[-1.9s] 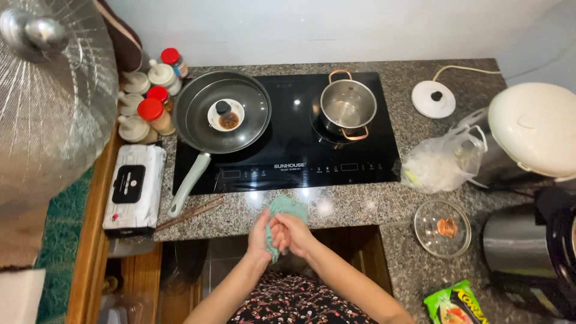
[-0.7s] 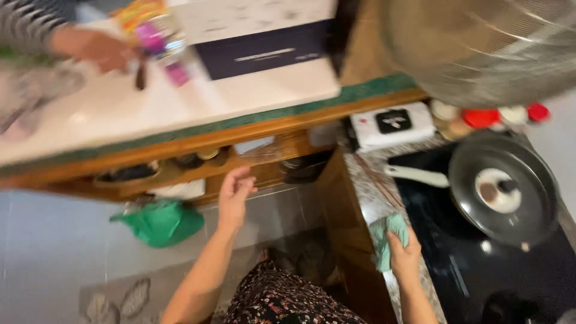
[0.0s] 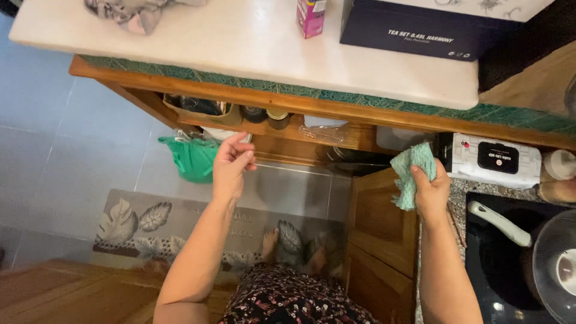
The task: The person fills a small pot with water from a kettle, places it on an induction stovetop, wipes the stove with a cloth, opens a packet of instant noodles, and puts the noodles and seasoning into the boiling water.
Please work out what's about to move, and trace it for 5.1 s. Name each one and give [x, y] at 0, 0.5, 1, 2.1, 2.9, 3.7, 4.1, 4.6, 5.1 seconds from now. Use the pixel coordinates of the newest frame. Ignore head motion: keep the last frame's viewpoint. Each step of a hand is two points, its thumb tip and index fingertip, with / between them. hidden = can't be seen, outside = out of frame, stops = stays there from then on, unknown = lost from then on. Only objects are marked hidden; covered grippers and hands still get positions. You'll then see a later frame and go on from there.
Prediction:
teal cleaning cloth: [412, 173] [446, 273] [540, 233] [550, 257] [408, 229] [489, 318] outside outside [442, 230]
left hand: [254, 154]/[245, 136] [299, 248]/[301, 240] [368, 258]/[371, 250] [374, 242]/[377, 237] [413, 267]/[420, 242] [485, 321]/[501, 316] [419, 253]/[423, 246] [411, 250]/[415, 244] [398, 241]/[403, 238]
right hand: [414, 167]/[417, 164] [455, 270]/[457, 252] [519, 256]/[539, 244] [545, 248]/[547, 237] outside [525, 321]/[532, 302] outside outside [452, 256]/[448, 234]

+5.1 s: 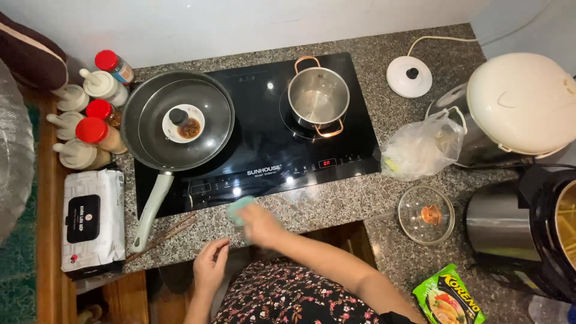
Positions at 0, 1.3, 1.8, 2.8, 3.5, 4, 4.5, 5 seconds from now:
teal cleaning cloth: [240, 210] [238, 233] stops
green instant noodle packet: [448, 299] [448, 299] [448, 299] [448, 299] [448, 299] [448, 299] [433, 286] [449, 312]
left hand: [226, 247]/[229, 239] [214, 248]/[207, 238] [215, 249]/[209, 239] [207, 252]/[207, 246] [218, 235]/[220, 226] [295, 240]/[300, 237] [346, 312]/[349, 309] [387, 300]/[390, 288]
right hand: [247, 227]/[237, 214] [349, 172]/[361, 156] [344, 174]/[355, 157] [310, 193]/[317, 174] [332, 228]/[337, 231] outside/[403, 320] [461, 303]/[454, 301] outside

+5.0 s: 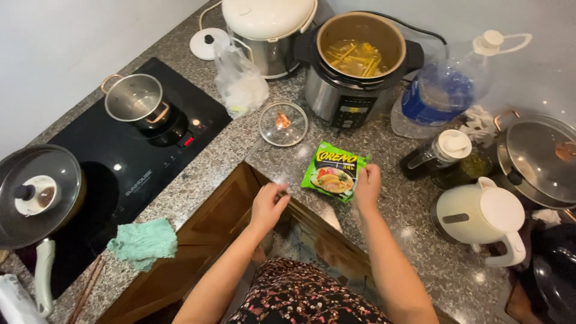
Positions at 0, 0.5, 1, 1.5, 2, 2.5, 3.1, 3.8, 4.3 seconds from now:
green instant noodle packet: [335, 172] [313, 180] [285, 184] [270, 196] [266, 169] [265, 184] [271, 174] [265, 183] [273, 185]
left hand: [290, 198]/[288, 189] [293, 176]/[295, 176] [286, 178]/[287, 179] [275, 170]/[276, 171] [273, 187]/[264, 170] [259, 178]/[257, 171] [272, 182]/[256, 157] [272, 172]/[272, 168] [266, 174]/[268, 172]
right hand: [364, 170]/[363, 170] [341, 188]/[353, 177] [291, 177]/[290, 175] [282, 173]/[280, 175] [282, 164]/[279, 166] [285, 174]/[278, 173] [290, 163]/[289, 164] [276, 173]/[273, 166] [279, 169]/[278, 171]

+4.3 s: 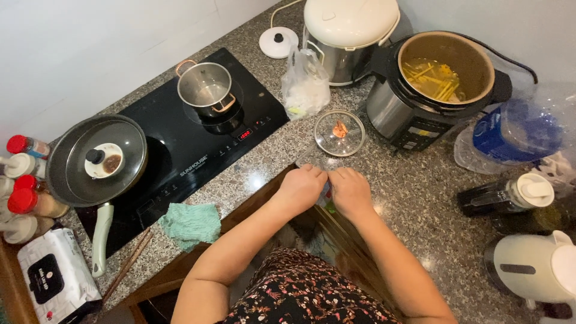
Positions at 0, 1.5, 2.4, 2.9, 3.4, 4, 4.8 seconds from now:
green instant noodle packet: [327, 193] [334, 189] [330, 179] [333, 165] [323, 166] [290, 152] [255, 170]
round instant noodle block: hidden hidden hidden hidden [324, 161] [286, 150] [250, 171]
left hand: [320, 182]/[321, 179] [332, 170]/[328, 158] [332, 178]/[330, 182] [329, 164]/[327, 169] [276, 141]/[279, 147] [194, 160]/[201, 163] [239, 173]/[230, 162]
right hand: [333, 179]/[331, 180] [338, 172]/[335, 172] [340, 184]/[339, 188] [338, 179]/[338, 182] [350, 159]/[347, 159] [319, 145]/[317, 145] [262, 148]/[258, 149]

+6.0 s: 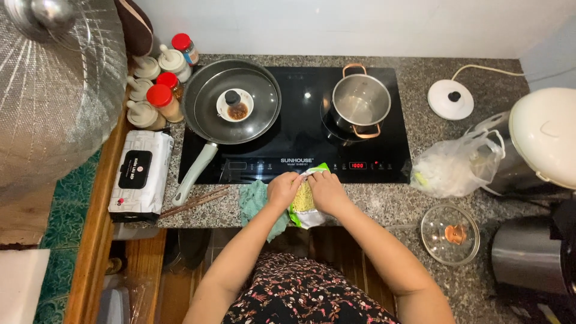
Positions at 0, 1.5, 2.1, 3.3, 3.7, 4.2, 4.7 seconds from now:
green instant noodle packet: [311, 198] [323, 182] [323, 182] [326, 180] [328, 176] [312, 178] [312, 179]
round instant noodle block: [304, 197] [326, 182] [327, 179] [338, 159] [368, 97] [355, 103] [354, 107]
small white seasoning sachet: hidden hidden hidden hidden [314, 179] [300, 183] [302, 183]
left hand: [302, 175]/[300, 182] [305, 166]/[308, 168] [302, 165]/[305, 165] [299, 166]/[300, 165] [299, 165]/[300, 163] [284, 170]/[286, 169] [286, 169]/[288, 168]
right hand: [315, 188]/[310, 181] [338, 182]/[331, 172] [339, 179]/[331, 169] [352, 162]/[354, 147] [386, 103]/[391, 99] [365, 95]/[373, 94] [378, 89]/[382, 82]

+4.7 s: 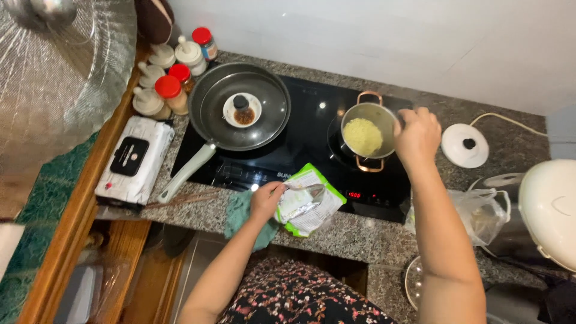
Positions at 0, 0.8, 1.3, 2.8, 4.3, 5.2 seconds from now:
green instant noodle packet: [308, 201] [306, 204] [321, 206] [344, 185] [379, 126] [373, 132]
small white seasoning sachet: [296, 202] [302, 207] [314, 209] [389, 230] [382, 241] [382, 241]
left hand: [284, 186]/[286, 185] [290, 186]/[293, 186] [302, 190]/[305, 190] [315, 169]/[319, 162] [356, 126]/[371, 117] [352, 135]/[358, 127]
right hand: [393, 124]/[399, 118] [314, 197]/[313, 196] [348, 214]/[349, 209] [382, 226]/[408, 216] [403, 118]/[396, 123] [400, 116]/[399, 125]

